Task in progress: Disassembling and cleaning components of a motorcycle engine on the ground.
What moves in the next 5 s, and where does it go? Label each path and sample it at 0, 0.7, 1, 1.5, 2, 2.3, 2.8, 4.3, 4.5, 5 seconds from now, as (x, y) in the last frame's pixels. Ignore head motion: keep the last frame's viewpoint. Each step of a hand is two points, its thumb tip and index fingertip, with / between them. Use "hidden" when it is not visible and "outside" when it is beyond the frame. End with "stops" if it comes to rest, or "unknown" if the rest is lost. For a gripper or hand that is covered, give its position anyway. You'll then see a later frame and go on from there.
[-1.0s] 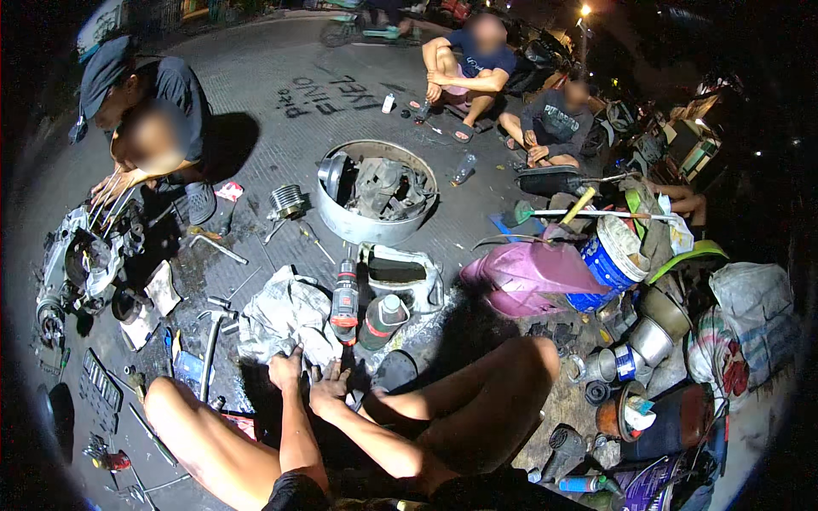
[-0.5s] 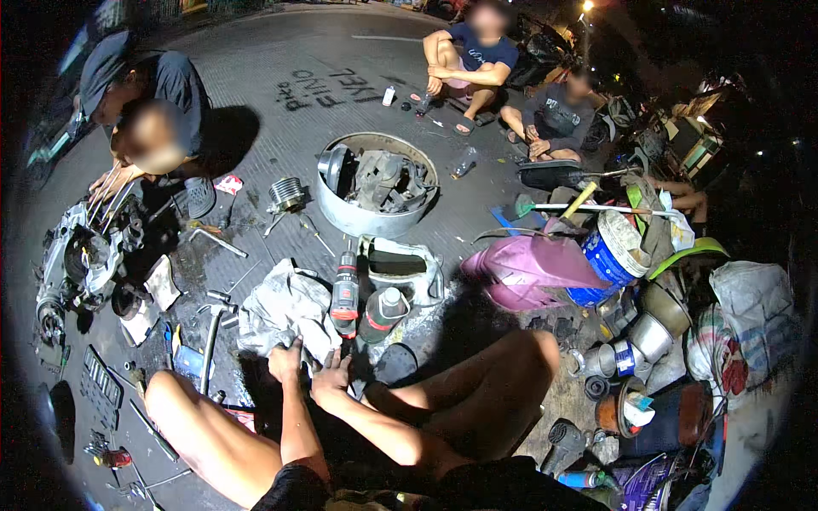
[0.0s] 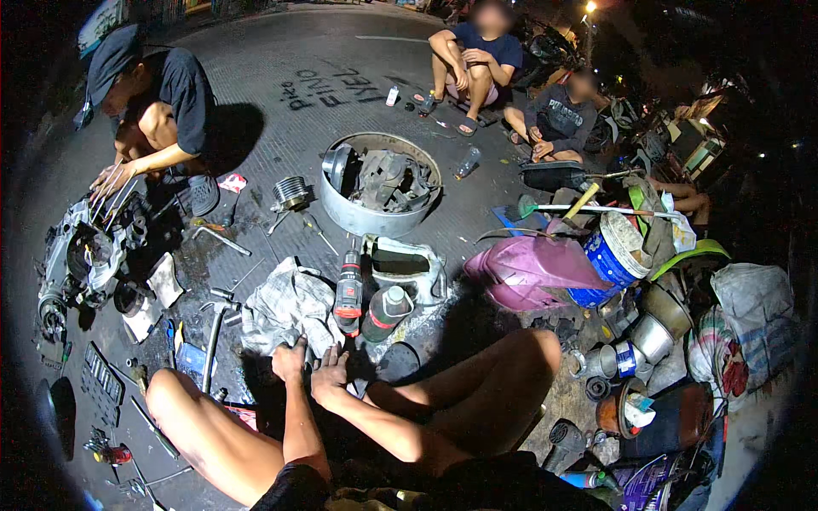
left hand: (304, 339)/(287, 353) (304, 341)/(286, 352) (304, 341)/(285, 350) (309, 342)/(289, 349) (309, 345)/(290, 353) (304, 332)/(289, 347) (287, 333)/(283, 346) (258, 345)/(264, 354) (258, 346)/(273, 351) (250, 348)/(269, 355)
right hand: (317, 379)/(316, 359) (315, 383)/(317, 362) (312, 393)/(318, 361) (317, 390)/(319, 360) (312, 390)/(320, 370) (311, 381)/(323, 358) (323, 348)/(326, 349) (310, 365)/(320, 342) (315, 370)/(316, 341) (310, 384)/(302, 365)

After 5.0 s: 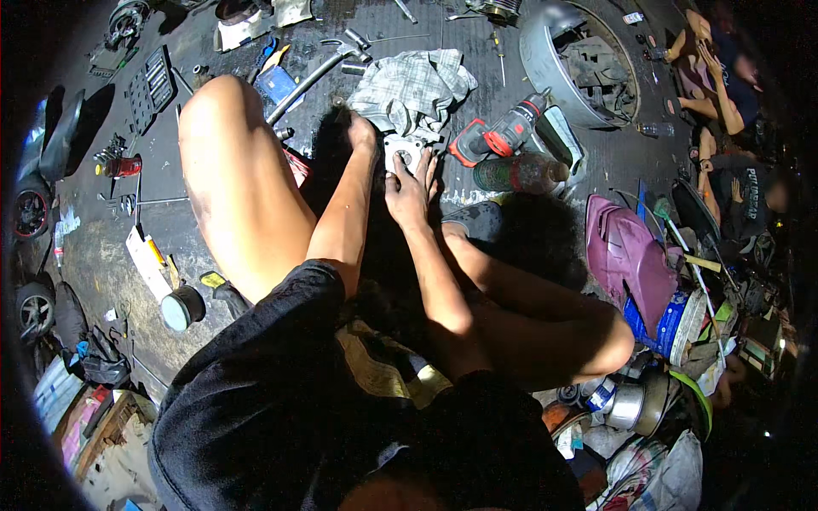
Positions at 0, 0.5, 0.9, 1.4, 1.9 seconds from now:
left hand: (344, 105)/(356, 123) (355, 103)/(360, 118) (352, 99)/(356, 120) (353, 95)/(353, 118) (386, 150)/(372, 135)
right hand: (385, 176)/(391, 154) (387, 191)/(393, 151) (375, 183)/(377, 161) (376, 185)/(384, 154) (420, 153)/(433, 140)

